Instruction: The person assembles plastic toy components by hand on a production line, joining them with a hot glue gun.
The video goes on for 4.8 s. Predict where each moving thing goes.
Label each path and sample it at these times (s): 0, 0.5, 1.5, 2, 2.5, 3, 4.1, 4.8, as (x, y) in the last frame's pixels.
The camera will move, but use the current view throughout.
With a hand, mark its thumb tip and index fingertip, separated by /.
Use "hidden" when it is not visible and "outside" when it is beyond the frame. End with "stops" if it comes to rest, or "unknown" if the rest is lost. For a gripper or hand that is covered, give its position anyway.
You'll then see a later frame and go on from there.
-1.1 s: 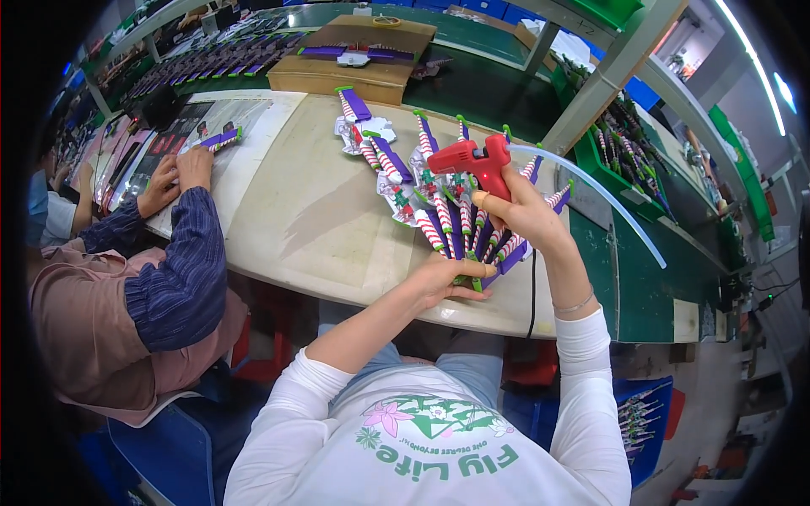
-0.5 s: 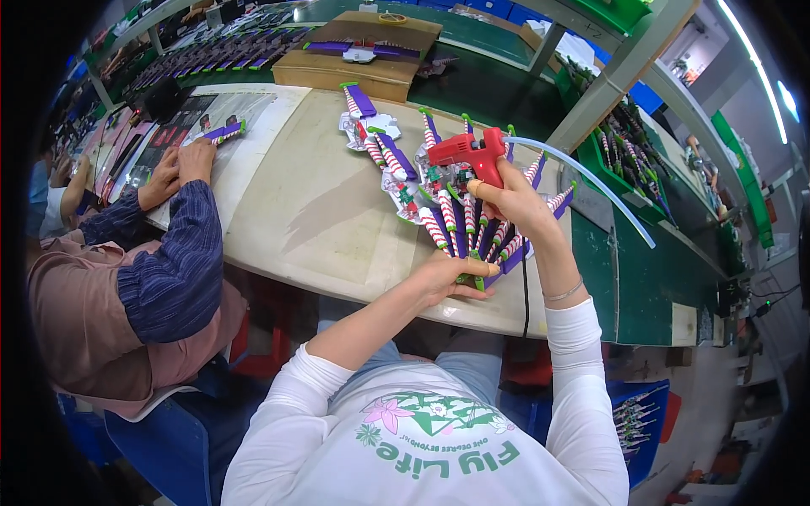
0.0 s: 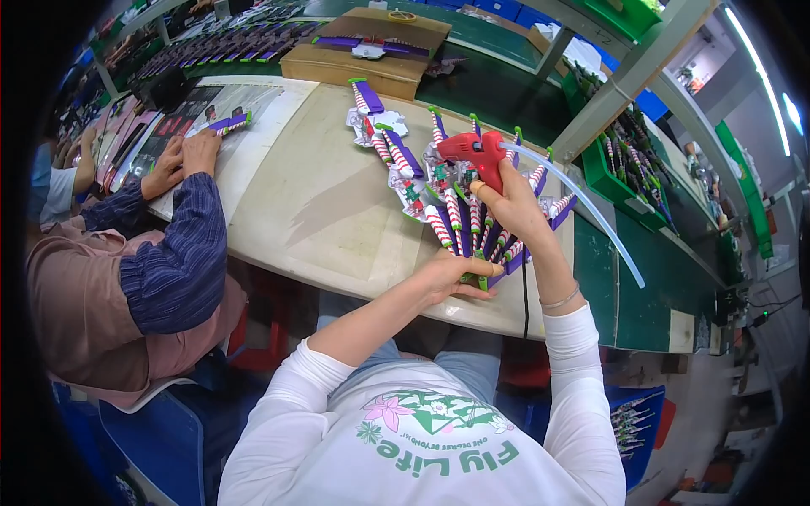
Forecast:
red hot glue gun: (480, 152) (478, 197) (450, 173) (454, 162) (558, 181) (587, 209) (597, 219) (597, 219)
bunch of purple striped toy wings: (466, 210) (463, 214) (466, 208) (487, 198) (473, 190) (479, 191) (510, 208) (604, 463)
left hand: (498, 269)/(499, 260) (499, 269)/(500, 255) (497, 269)/(498, 260) (495, 259)/(497, 253) (467, 249)/(471, 252) (471, 255)/(475, 257) (465, 278)/(473, 270) (557, 482)/(558, 480)
right hand: (474, 183)/(485, 169) (484, 233)/(483, 206) (450, 205)/(459, 187) (444, 198)/(448, 173) (555, 189)/(536, 197) (574, 215)/(584, 223) (485, 271)/(510, 250) (575, 474)/(582, 480)

